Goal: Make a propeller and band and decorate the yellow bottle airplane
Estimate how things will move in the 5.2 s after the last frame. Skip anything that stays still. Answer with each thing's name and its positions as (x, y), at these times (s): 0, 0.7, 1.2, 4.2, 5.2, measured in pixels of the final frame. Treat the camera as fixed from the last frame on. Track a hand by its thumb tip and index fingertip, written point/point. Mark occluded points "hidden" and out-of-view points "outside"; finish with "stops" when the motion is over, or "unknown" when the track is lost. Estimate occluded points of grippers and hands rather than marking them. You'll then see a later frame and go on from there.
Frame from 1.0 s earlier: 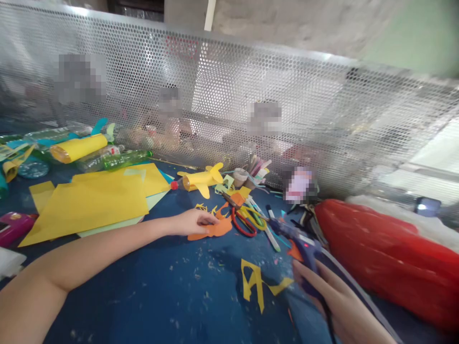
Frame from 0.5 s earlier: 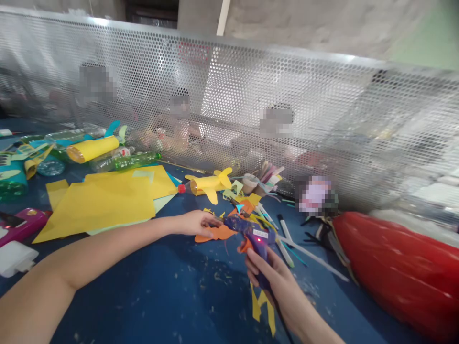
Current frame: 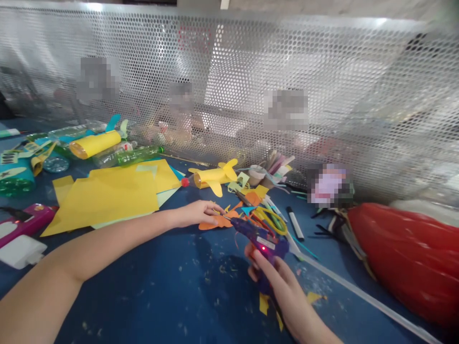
dark blue hot glue gun: (264, 243) (251, 251) (251, 252) (251, 254) (323, 283)
orange paper propeller: (219, 222) (221, 226) (221, 227) (222, 227) (233, 229)
left hand: (220, 224)/(227, 214) (219, 229)/(228, 224) (219, 231)/(228, 225) (220, 233)/(227, 227) (233, 235)/(224, 224)
right hand: (253, 249)/(247, 255) (239, 254)/(244, 281) (238, 253)/(249, 287) (238, 258)/(241, 271) (307, 269)/(309, 265)

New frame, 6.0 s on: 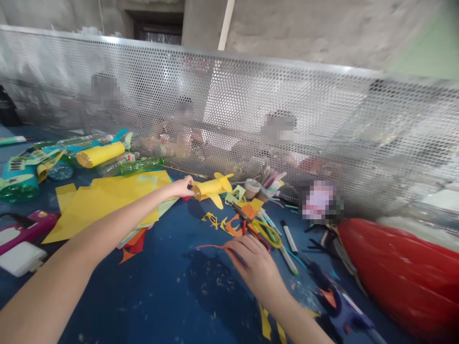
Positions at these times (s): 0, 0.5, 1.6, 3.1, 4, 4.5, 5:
orange paper propeller: (217, 247) (217, 247) (222, 249) (229, 239) (227, 236) (191, 195) (182, 192)
yellow bottle airplane: (210, 188) (222, 206) (229, 212) (237, 208) (238, 205) (216, 190) (209, 189)
left hand: (195, 196)/(193, 186) (224, 226)/(216, 218) (228, 231)/(225, 232) (230, 244)/(235, 235) (228, 231)/(230, 227) (194, 188)/(196, 186) (185, 186)/(177, 171)
right hand: (230, 247)/(224, 249) (227, 250)/(224, 252) (228, 247)/(234, 256) (234, 247)/(236, 245) (232, 248)/(233, 238) (230, 253)/(226, 250) (227, 255)/(224, 255)

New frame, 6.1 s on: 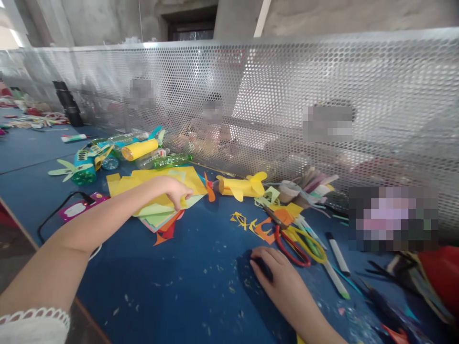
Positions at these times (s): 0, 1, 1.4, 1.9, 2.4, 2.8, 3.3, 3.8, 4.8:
light green paper strip: (177, 173) (177, 173) (177, 173) (177, 173) (178, 169) (178, 166) (229, 155) (270, 288) (263, 235)
large yellow paper sheet: (149, 188) (153, 200) (154, 198) (154, 198) (154, 198) (159, 200) (156, 197) stops
left hand: (176, 210)/(187, 202) (167, 197)/(170, 179) (168, 193)/(176, 175) (179, 174)/(177, 170) unknown
right hand: (253, 259)/(251, 259) (253, 258)/(250, 257) (253, 259)/(251, 258) (253, 259)/(250, 258) (254, 259)/(250, 258) (253, 259)/(250, 258) (264, 251)/(271, 244) (296, 238)/(293, 247) (282, 257)/(284, 248)

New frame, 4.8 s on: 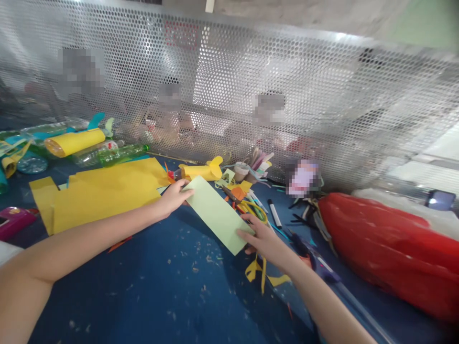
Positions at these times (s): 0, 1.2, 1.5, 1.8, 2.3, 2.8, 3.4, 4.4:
light green paper strip: (217, 215) (226, 223) (230, 227) (224, 235) (220, 226) (222, 224) (219, 229) (220, 231)
left hand: (196, 191)/(194, 188) (198, 202)/(199, 186) (200, 215)/(206, 213) (194, 241)/(199, 221) (198, 220)/(192, 226) (195, 219)/(201, 211) (190, 221)/(194, 212) (189, 220)/(195, 219)
right hand: (236, 229)/(238, 221) (244, 227)/(243, 228) (251, 226)/(247, 223) (246, 234)/(244, 233) (239, 239)/(237, 241) (251, 235)/(252, 231) (249, 243)/(254, 238) (249, 241)/(253, 243)

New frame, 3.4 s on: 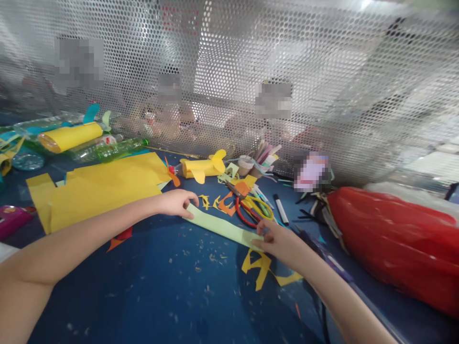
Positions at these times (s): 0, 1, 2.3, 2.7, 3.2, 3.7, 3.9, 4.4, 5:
left hand: (192, 218)/(196, 208) (190, 217)/(197, 215) (213, 245)/(220, 236) (214, 247)/(221, 237) (214, 247)/(220, 236) (215, 245)/(218, 237) (215, 243)/(210, 238) stops
right hand: (254, 240)/(259, 236) (254, 239)/(258, 240) (253, 237)/(258, 240) (228, 238)/(225, 240) (229, 240)/(226, 241) (235, 243)/(237, 248) (249, 248)/(247, 253) (254, 259)/(251, 270) (226, 247)/(224, 237)

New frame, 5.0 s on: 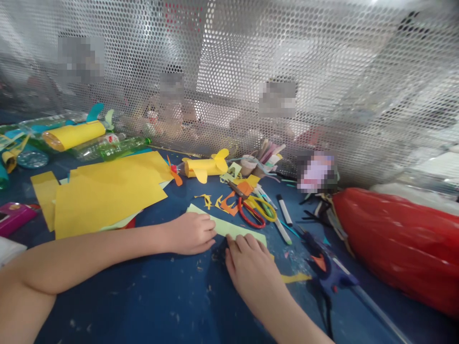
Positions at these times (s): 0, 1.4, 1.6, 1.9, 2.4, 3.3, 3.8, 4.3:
light green paper strip: (228, 228) (229, 231) (230, 231) (226, 229) (225, 228) (227, 217) (224, 212) (235, 235)
yellow paper scraps: (280, 272) (280, 272) (266, 270) (275, 269) (282, 269) (267, 190) (267, 190) hidden
left hand: (216, 242)/(210, 238) (207, 223)/(213, 206) (209, 239)/(216, 213) (206, 231)/(213, 213) (206, 229)/(214, 213) (206, 223)/(204, 210) (224, 223)/(224, 210) (230, 239)/(228, 229)
right hand: (228, 247)/(226, 237) (265, 247)/(269, 241) (251, 263)/(265, 253) (277, 279)/(271, 266) (295, 273)/(282, 269) (270, 185)/(270, 179) (252, 208)/(243, 201) (255, 207)/(253, 199)

